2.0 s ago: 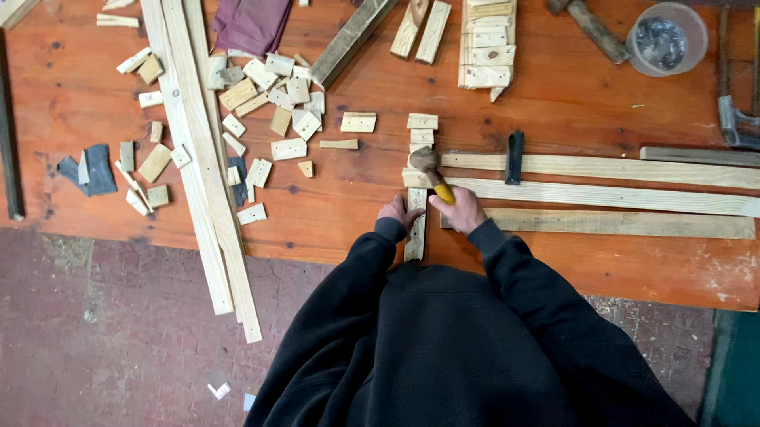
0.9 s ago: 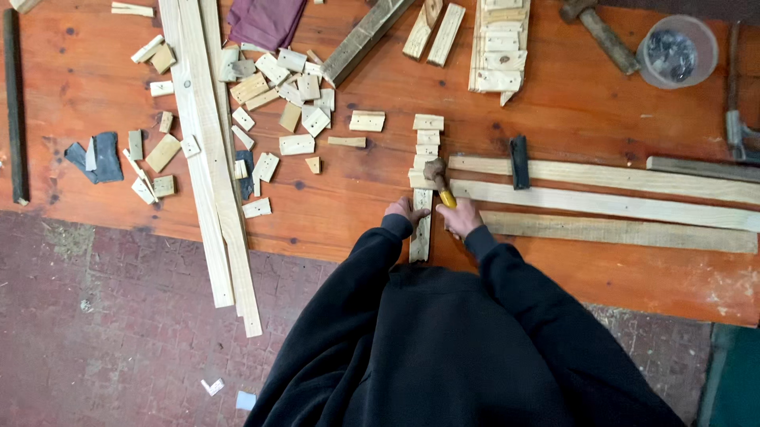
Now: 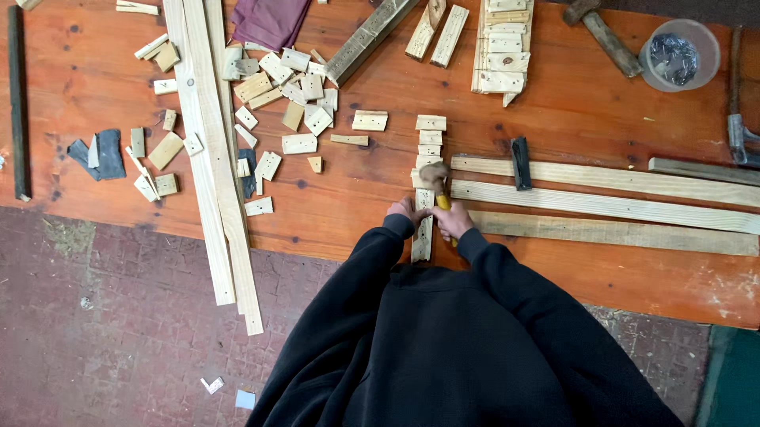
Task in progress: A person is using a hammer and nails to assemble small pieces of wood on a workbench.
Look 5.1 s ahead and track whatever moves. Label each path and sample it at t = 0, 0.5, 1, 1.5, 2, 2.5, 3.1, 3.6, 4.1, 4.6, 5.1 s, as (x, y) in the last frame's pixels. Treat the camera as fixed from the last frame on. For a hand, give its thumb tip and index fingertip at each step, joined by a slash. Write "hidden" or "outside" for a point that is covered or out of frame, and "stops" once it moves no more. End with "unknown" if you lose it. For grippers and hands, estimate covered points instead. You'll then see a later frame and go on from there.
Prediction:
yellow-handled hammer: (441, 193) (465, 186) (491, 186) (483, 192) (481, 193) stops
left hand: (432, 210)/(412, 211) (432, 211)/(412, 211) (431, 211)/(411, 213) (428, 208)/(411, 213) (427, 210)/(412, 216) (421, 212)/(409, 218) (377, 205)/(369, 211) (300, 175)/(299, 181) (266, 136)/(265, 138) (253, 121)/(242, 113) (254, 121)/(243, 113)
right hand: (431, 210)/(437, 218) (455, 204)/(464, 212) (485, 204)/(497, 206) (480, 210)/(492, 209) (478, 230)/(485, 234) (467, 240)/(473, 248) (401, 225)/(409, 232) (325, 182)/(335, 188) (288, 142)/(292, 139) (259, 114)/(267, 105) (257, 111)/(270, 102)

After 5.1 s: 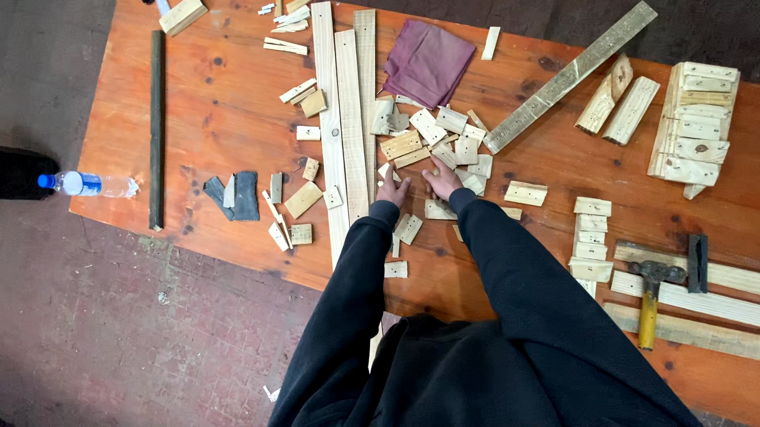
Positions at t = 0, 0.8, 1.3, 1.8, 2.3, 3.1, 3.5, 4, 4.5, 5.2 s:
small narrow wood piece: (412, 158) (426, 168) (480, 215) (557, 275) (586, 295) (581, 284) (580, 288) (589, 292) stops
left hand: (411, 178)/(394, 164) (409, 180)/(403, 168) (461, 216)/(457, 208) (538, 262)/(530, 266) (569, 287)/(559, 290) (557, 279)/(549, 279) (557, 280)/(548, 281) (561, 286)/(562, 280) (563, 284)/(563, 269) (561, 282)/(559, 268)
right hand: (423, 172)/(431, 160) (444, 180)/(443, 174) (507, 231)/(504, 227) (587, 294)/(586, 284) (619, 313)/(618, 302) (619, 306)/(614, 290) (615, 308)/(610, 293) (625, 301)/(618, 298) (613, 302)/(612, 292) (614, 304)/(614, 290)

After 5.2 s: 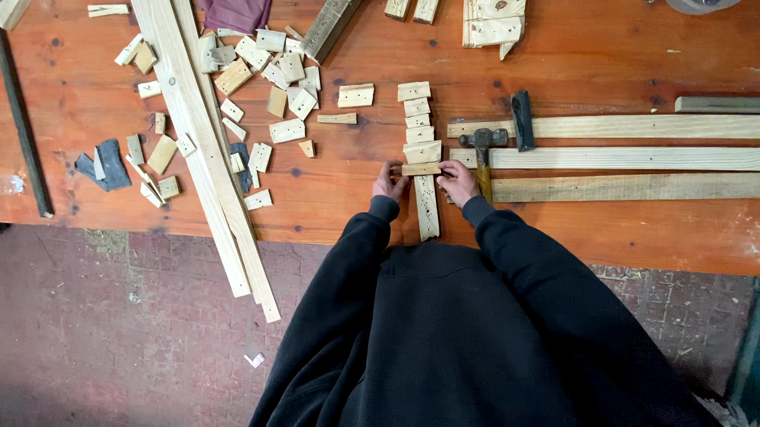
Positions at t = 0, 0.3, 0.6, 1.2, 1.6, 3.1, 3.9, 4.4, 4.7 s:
left hand: (407, 175)/(401, 161) (407, 178)/(400, 161) (403, 182)/(394, 168) (422, 177)/(418, 177) (446, 171)/(442, 173) (665, 55)/(656, 59) (650, 37)/(643, 41) (646, 43)/(640, 46) (646, 48)/(638, 50)
right hand: (439, 178)/(439, 166) (438, 178)/(437, 165) (444, 178)/(444, 167) (448, 191)/(449, 181) (467, 185)/(468, 176) (713, 41)/(716, 35) outside outside outside

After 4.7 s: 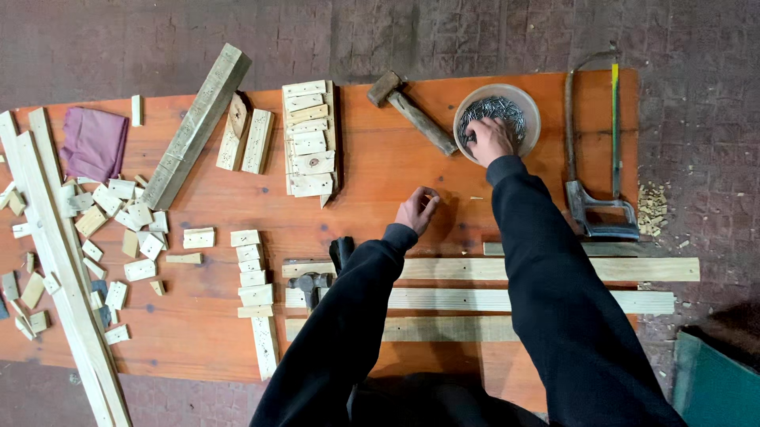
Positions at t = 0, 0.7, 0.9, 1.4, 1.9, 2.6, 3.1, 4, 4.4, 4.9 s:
small metal nail: hidden hidden hidden hidden (484, 140) (480, 140) (482, 142) (359, 270) (275, 299) (240, 304)
left hand: (438, 198)/(436, 196) (436, 200)/(435, 200) (433, 201)/(432, 201) (431, 204)/(430, 204) (429, 204)/(429, 203) (421, 210)/(420, 211) (426, 206)/(426, 207) (364, 270)/(365, 264) (285, 298)/(287, 291) (239, 305)/(241, 301)
right hand: (471, 144)/(471, 136) (468, 140)/(471, 139) (471, 138)/(475, 140) (473, 140)/(478, 139) (481, 142)/(483, 139) (483, 140)/(482, 140) (485, 140)/(487, 141) (357, 275)/(365, 275) (271, 305)/(278, 301) (289, 304)/(297, 299)

